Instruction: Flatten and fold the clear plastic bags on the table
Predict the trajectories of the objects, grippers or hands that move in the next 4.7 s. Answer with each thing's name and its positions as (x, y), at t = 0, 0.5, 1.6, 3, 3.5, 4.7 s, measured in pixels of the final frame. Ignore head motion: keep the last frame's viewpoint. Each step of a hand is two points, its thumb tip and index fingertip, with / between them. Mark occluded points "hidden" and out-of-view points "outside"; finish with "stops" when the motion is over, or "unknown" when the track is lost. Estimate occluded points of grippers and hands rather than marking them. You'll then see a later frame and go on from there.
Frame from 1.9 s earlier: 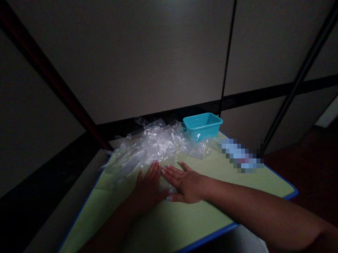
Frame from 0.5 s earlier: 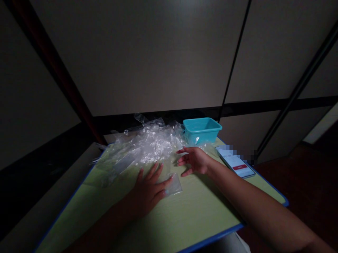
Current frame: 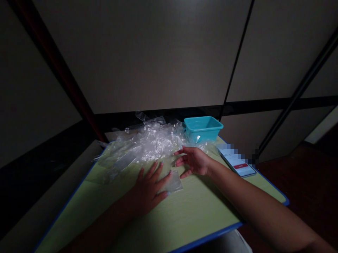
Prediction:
small clear plastic bag: (172, 180) hidden (169, 183) (165, 183) (168, 178) (172, 180)
right hand: (182, 148)/(176, 155) (185, 144)/(177, 153) (179, 148)/(168, 171) (172, 161)/(174, 166) (176, 162)/(181, 165) (176, 163)/(182, 165)

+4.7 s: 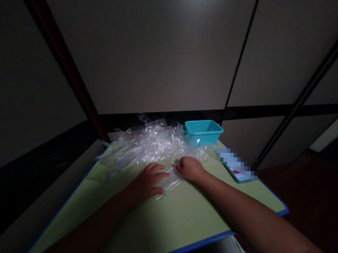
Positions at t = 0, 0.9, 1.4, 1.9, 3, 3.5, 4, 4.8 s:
left hand: (166, 193)/(171, 176) (167, 194)/(172, 186) (166, 193)/(172, 181) (167, 196)/(173, 183) (169, 202)/(175, 185) (171, 205)/(176, 186) stops
right hand: (175, 165)/(181, 168) (176, 166)/(182, 168) (176, 167)/(181, 168) (177, 166)/(181, 167) (176, 168)/(181, 171) (177, 167)/(178, 168) (176, 171)/(180, 176) (174, 168)/(178, 173)

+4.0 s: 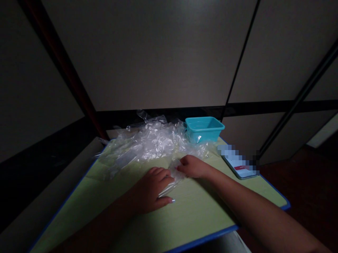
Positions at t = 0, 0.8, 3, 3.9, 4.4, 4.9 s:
small clear plastic bag: (175, 176) (174, 175) (169, 175) (169, 176) (169, 177) (167, 178)
right hand: (177, 169)/(182, 174) (176, 165)/(179, 171) (164, 196)/(165, 163) (173, 179)/(168, 160) (176, 183)/(167, 161) (177, 185)/(165, 163)

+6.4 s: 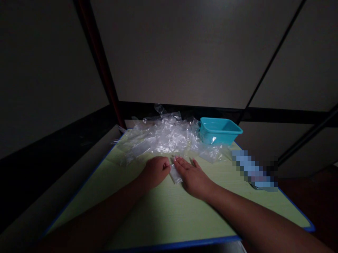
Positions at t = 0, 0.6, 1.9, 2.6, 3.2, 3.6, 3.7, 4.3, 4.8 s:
left hand: (167, 167)/(167, 170) (170, 167)/(171, 167) (169, 164)/(169, 166) (169, 164)/(171, 165) (173, 174)/(173, 168) (173, 174)/(172, 167) (175, 176)/(172, 167) (174, 180)/(172, 168) (174, 180)/(173, 166)
right hand: (186, 181)/(174, 160) (185, 179)/(176, 159) (182, 180)/(176, 160) (181, 179)/(176, 160) (180, 178)/(176, 160) (183, 179)/(176, 159) (185, 180)/(178, 159) (183, 168)/(184, 150) (185, 162)/(179, 150)

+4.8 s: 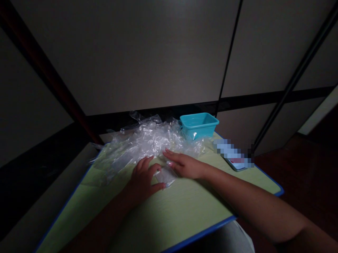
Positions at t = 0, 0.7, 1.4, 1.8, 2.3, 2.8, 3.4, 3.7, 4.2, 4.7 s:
left hand: (163, 185)/(160, 171) (162, 188)/(160, 172) (164, 188)/(161, 171) (164, 188)/(159, 173) (164, 189)/(159, 173) (163, 191)/(159, 174) (164, 192)/(159, 173) stops
right hand: (169, 165)/(162, 154) (176, 146)/(167, 152) (171, 149)/(166, 154) (171, 150)/(167, 153) (169, 154)/(165, 164) (170, 159)/(167, 173) (172, 158)/(171, 172) (171, 156)/(174, 168) (169, 160)/(172, 177) (173, 154)/(177, 176)

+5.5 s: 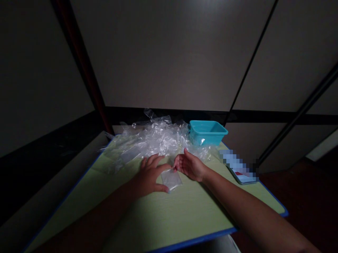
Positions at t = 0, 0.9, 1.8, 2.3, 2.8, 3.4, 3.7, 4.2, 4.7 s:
left hand: (168, 194)/(170, 170) (168, 193)/(167, 158) (168, 192)/(172, 170) stops
right hand: (185, 146)/(176, 164) (184, 148)/(174, 167) (180, 171)/(175, 173) (181, 201)/(177, 181) (184, 211)/(179, 183) (178, 211)/(168, 183) (179, 215)/(172, 185) (179, 213)/(171, 185) unknown

